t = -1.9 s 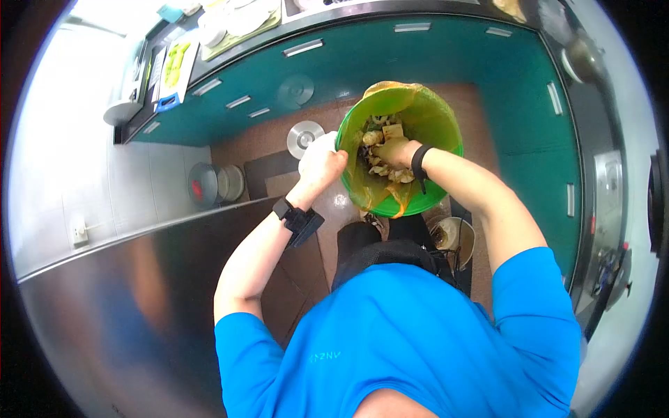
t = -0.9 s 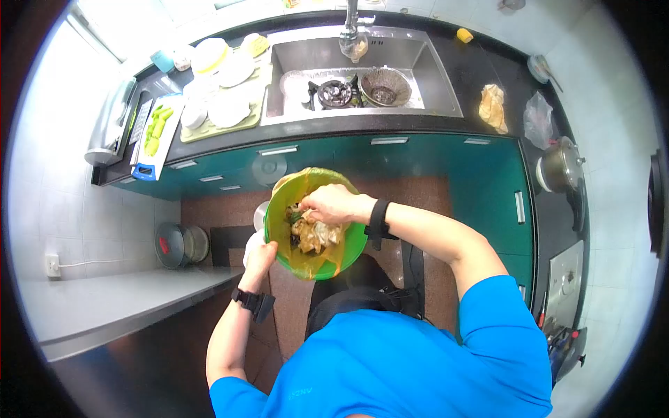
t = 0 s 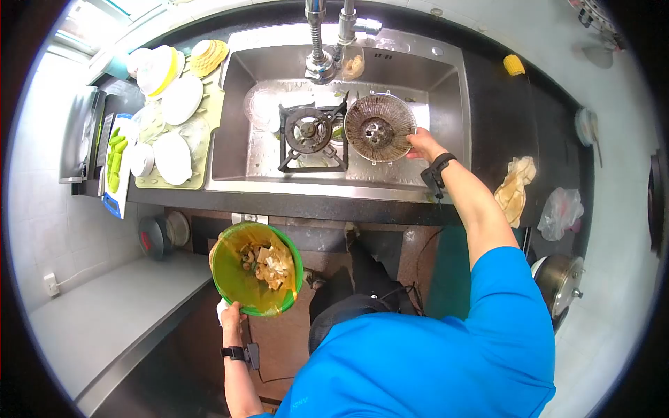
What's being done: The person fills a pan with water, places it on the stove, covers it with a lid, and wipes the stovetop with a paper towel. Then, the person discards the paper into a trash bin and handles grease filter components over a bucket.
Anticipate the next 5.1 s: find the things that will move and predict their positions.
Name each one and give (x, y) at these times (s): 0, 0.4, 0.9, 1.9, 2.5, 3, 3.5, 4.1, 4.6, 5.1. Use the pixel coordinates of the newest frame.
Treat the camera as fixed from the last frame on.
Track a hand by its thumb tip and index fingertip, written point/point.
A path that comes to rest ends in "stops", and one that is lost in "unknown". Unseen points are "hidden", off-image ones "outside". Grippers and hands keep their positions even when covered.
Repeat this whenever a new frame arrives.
green trash bin with yellow liner: (256, 269) (255, 262) (258, 263) (254, 258) (250, 259) (250, 257) (247, 256) (263, 264) (309, 304) (322, 331)
round metal mesh grease filter: (379, 127) (388, 116) (399, 107) (364, 138) (364, 138) (364, 138) (370, 133) (438, 209) (385, 373) (354, 377)
white paper towel: (223, 309) (221, 302) (224, 303) (219, 296) (214, 296) (213, 294) (211, 293) (214, 277) (261, 289) (283, 324)
left hand: (239, 300)/(238, 294) (238, 294)/(238, 288) (241, 296)/(242, 291) (238, 288)/(237, 282) (232, 287)/(234, 285) (231, 286)/(232, 283) (228, 285)/(228, 281) (231, 279)/(231, 280) (276, 300)/(281, 296) (295, 329)/(298, 326)
right hand: (405, 134)/(405, 130) (415, 128)/(412, 126) (418, 127)/(412, 127) (402, 114)/(400, 110) (393, 99)/(392, 95) (381, 105)/(381, 107) (397, 123)/(402, 130) (464, 241)/(459, 252) (382, 394)/(378, 395) (351, 392)/(351, 393)

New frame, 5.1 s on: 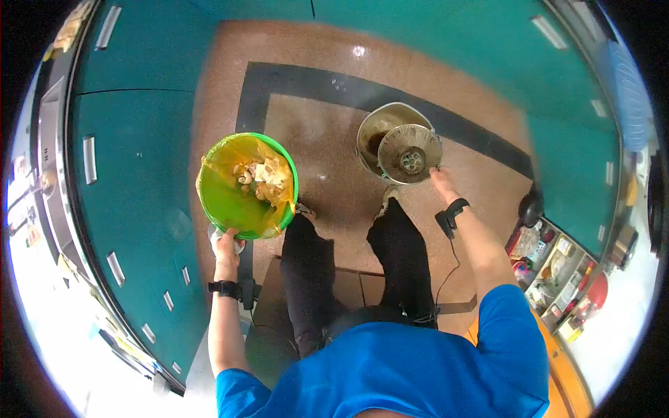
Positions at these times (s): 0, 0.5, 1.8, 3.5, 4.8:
green trash bin with yellow liner: (248, 186) (280, 159) (272, 159) stops
round metal mesh grease filter: (409, 154) (434, 149) (462, 153) (439, 91) (431, 99)
white paper towel: (216, 239) (258, 199) (359, 118) (391, 162) (369, 149)
small brown greasy oil cup: (376, 142) (376, 142) (376, 142) (391, 133) (362, 124)
left hand: (235, 224)/(234, 220) (274, 186)/(271, 184) (370, 124)/(364, 123) (391, 147)/(394, 149) (364, 132)/(364, 133)
right hand: (428, 166)/(434, 167) (441, 167)/(443, 171) (477, 169)/(472, 176) (466, 93)/(469, 99) (453, 92)/(456, 99)

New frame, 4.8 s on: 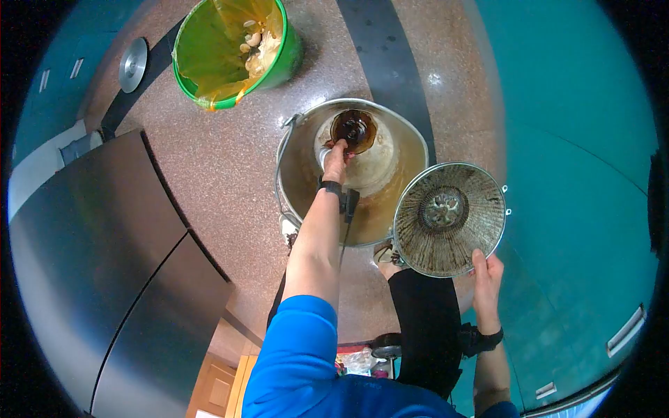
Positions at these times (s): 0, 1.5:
round metal mesh grease filter: (450, 219) (443, 232)
white paper towel: (325, 158) (311, 180)
small brown greasy oil cup: (353, 131) (436, 216)
left hand: (344, 139)/(342, 139) (343, 167)/(333, 159)

